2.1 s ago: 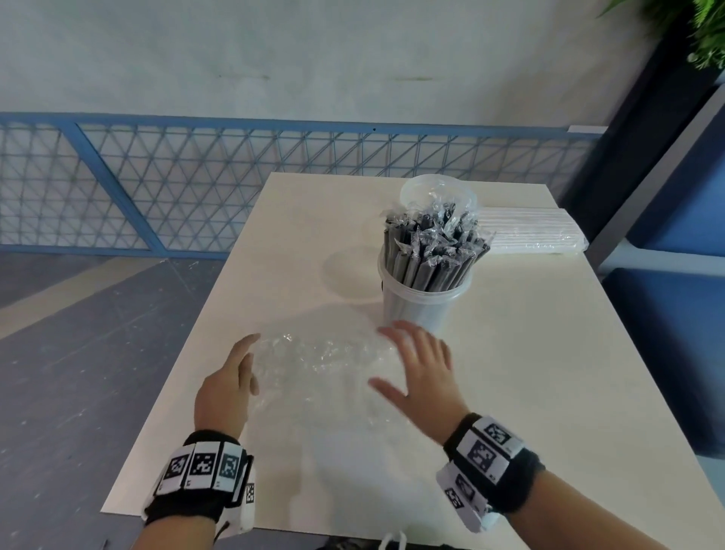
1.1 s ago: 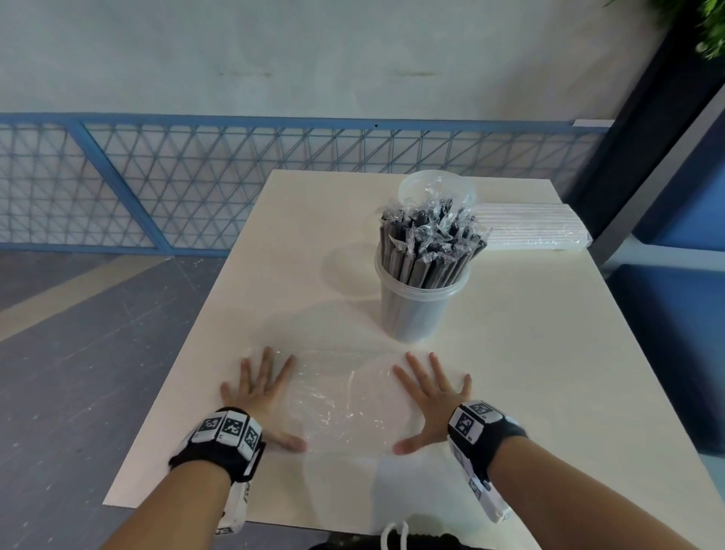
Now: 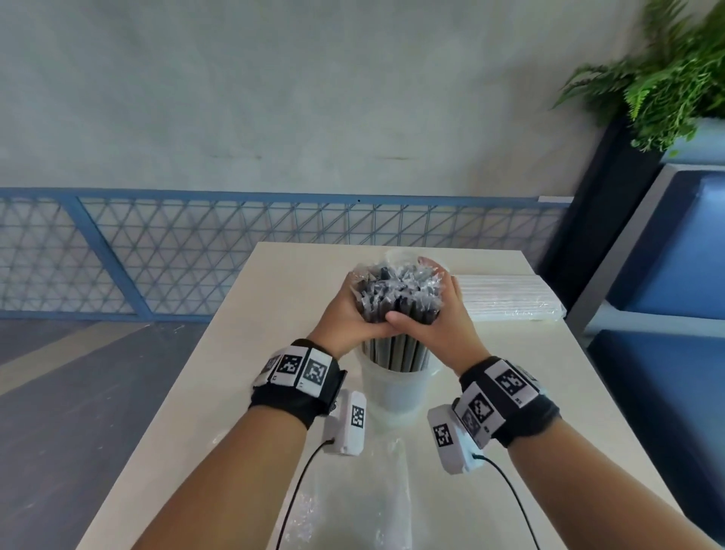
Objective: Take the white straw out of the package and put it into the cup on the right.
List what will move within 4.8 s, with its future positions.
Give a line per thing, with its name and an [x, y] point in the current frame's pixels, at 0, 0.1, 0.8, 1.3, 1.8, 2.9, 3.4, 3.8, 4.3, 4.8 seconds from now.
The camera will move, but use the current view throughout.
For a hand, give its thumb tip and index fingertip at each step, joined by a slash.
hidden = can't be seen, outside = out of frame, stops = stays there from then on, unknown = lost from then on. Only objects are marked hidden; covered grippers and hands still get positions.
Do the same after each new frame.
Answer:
plastic cup of black straws: [397, 386] [397, 386] [397, 386] [397, 386] hidden hidden [327, 320] stops
bunch of wrapped black straws: [398, 308] [397, 309] [402, 336] [400, 318] hidden hidden [326, 268] stops
translucent plastic cup: [410, 257] [410, 257] [410, 257] [410, 257] [410, 257] [410, 257] [406, 295] [403, 324] [400, 357] [400, 357]
left hand: [408, 329]/[378, 273] [406, 328]/[361, 253] [412, 319]/[402, 265] [409, 348]/[375, 275] unknown
right hand: [388, 314]/[421, 260] [386, 315]/[422, 253] [403, 300]/[400, 266] [391, 333]/[412, 270] unknown

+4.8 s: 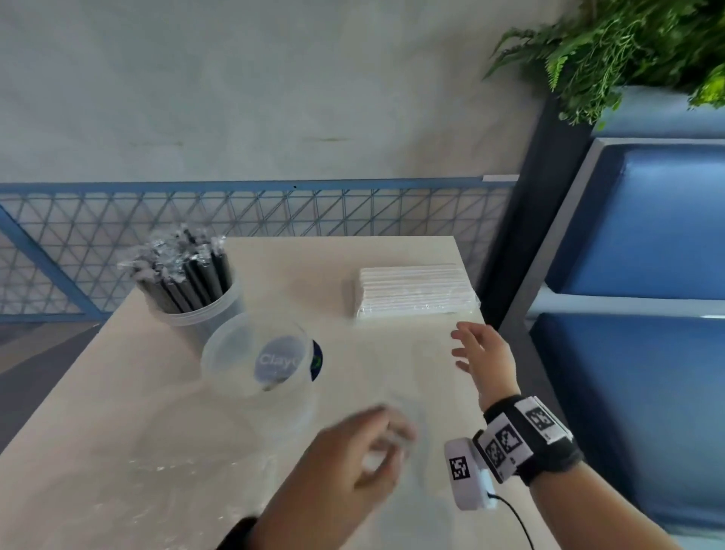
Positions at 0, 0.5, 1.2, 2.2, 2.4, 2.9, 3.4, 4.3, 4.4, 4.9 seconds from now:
clear package of white straws: [415, 290] [415, 290] [438, 338] [311, 485] [259, 513] [241, 547] outside [87, 516] [89, 527] [85, 521]

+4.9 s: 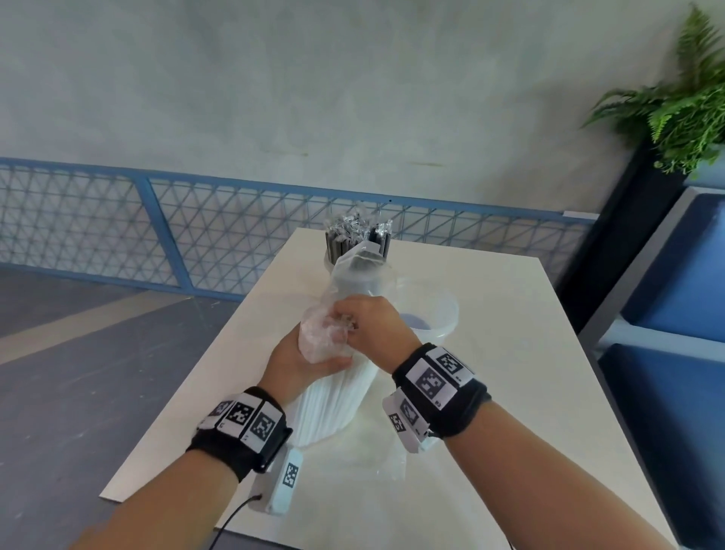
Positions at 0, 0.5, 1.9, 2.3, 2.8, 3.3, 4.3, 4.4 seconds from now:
clear package of white straws: [334, 380] [337, 391] [339, 367] [341, 368] [342, 373] [344, 378] [351, 377] [352, 376]
bunch of wrapped white straws: hidden hidden [340, 283] [345, 276] [358, 272] [361, 265] [378, 239] [381, 238]
left hand: [355, 366]/[336, 328] [360, 381]/[349, 336] [358, 342]/[338, 316] [361, 342]/[336, 311] [362, 346]/[343, 316] [367, 344]/[343, 313] [367, 338]/[349, 311] [367, 339]/[351, 314]
right hand: [337, 331]/[328, 316] [331, 339]/[326, 319] [320, 292]/[343, 261] [336, 264]/[353, 241] [333, 278]/[343, 268] [329, 277]/[347, 263] [335, 291]/[363, 278] [335, 290]/[363, 278]

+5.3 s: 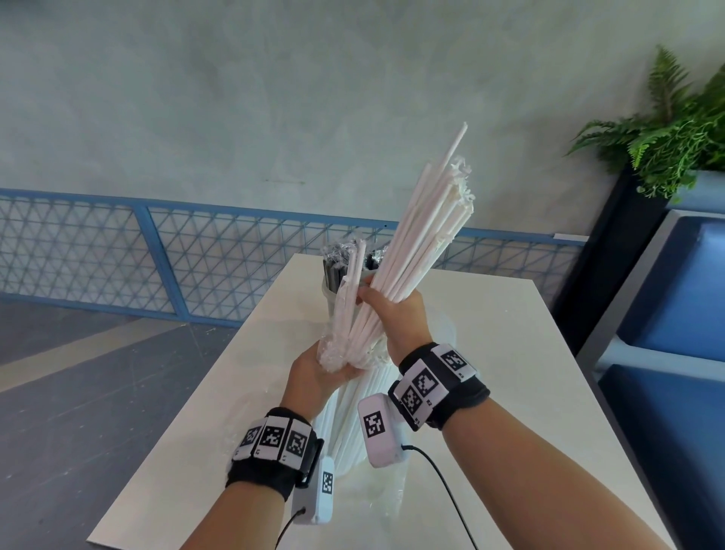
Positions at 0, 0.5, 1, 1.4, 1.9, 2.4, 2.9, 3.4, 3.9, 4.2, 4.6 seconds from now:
clear package of white straws: [349, 403] [346, 390] [356, 386] [354, 384] [351, 388] [339, 394] [340, 396] stops
bunch of wrapped white straws: [410, 255] [468, 205] [441, 269] [420, 327] [443, 329] stops
left hand: [366, 366]/[351, 341] [346, 346]/[333, 333] [356, 343]/[343, 329] [356, 344]/[343, 333] [354, 355]/[340, 336] [358, 402]/[335, 353] [356, 406]/[330, 354] [351, 385]/[337, 336] [351, 395]/[338, 343] [355, 391]/[340, 342] [365, 383]/[339, 340]
right hand: [359, 292]/[360, 288] [418, 237]/[422, 238] [404, 304]/[413, 295] [403, 318]/[419, 304] [363, 334]/[389, 303] [338, 392]/[355, 361] [347, 337]/[353, 317] [346, 358]/[351, 326] [356, 372]/[352, 334] [345, 375]/[361, 354] [352, 361]/[360, 348]

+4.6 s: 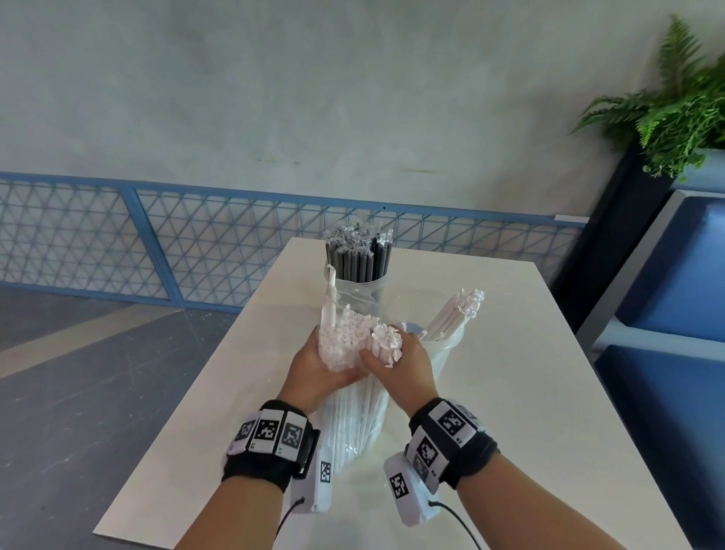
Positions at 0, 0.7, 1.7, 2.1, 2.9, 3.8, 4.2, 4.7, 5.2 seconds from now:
bunch of wrapped white straws: [385, 346] [402, 313] [496, 227] [433, 296] [431, 309] stops
bunch of wrapped white straws: hidden hidden hidden hidden hidden [381, 353] [405, 319] [395, 338] [437, 302]
left hand: [375, 372]/[347, 327] [367, 363]/[348, 322] [366, 361]/[350, 323] [371, 362]/[353, 323] [367, 367]/[349, 331] [364, 377]/[348, 337] [364, 369]/[350, 335] [372, 368]/[360, 332] [370, 363]/[359, 330]
right hand: [361, 349]/[369, 336] [366, 315]/[381, 300] [461, 218]/[475, 216] [424, 271]/[442, 256] [368, 351]/[379, 316] [361, 337]/[388, 341] [396, 267]/[423, 293] [364, 335]/[377, 331] [430, 267]/[430, 276]

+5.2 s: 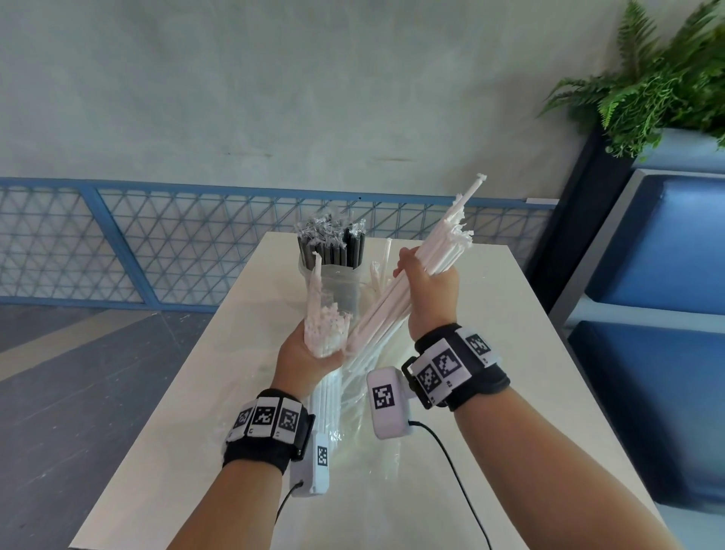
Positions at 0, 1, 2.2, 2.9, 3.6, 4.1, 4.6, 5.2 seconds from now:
bunch of wrapped white straws: [408, 289] [409, 263] [449, 240] [411, 272] [480, 214] [487, 207] [479, 193] [413, 257]
left hand: [346, 354]/[334, 322] [349, 354]/[335, 319] [344, 357]/[329, 324] [343, 356]/[330, 329] [333, 349]/[320, 328] [328, 351]/[314, 326] [330, 353]/[317, 328] [337, 358]/[322, 331]
right hand: [400, 255]/[400, 264] [367, 267]/[383, 275] [423, 230]/[425, 236] [364, 268]/[386, 272] [434, 220]/[443, 221] [442, 208]/[450, 209] [427, 202]/[429, 207] [388, 248]/[411, 238]

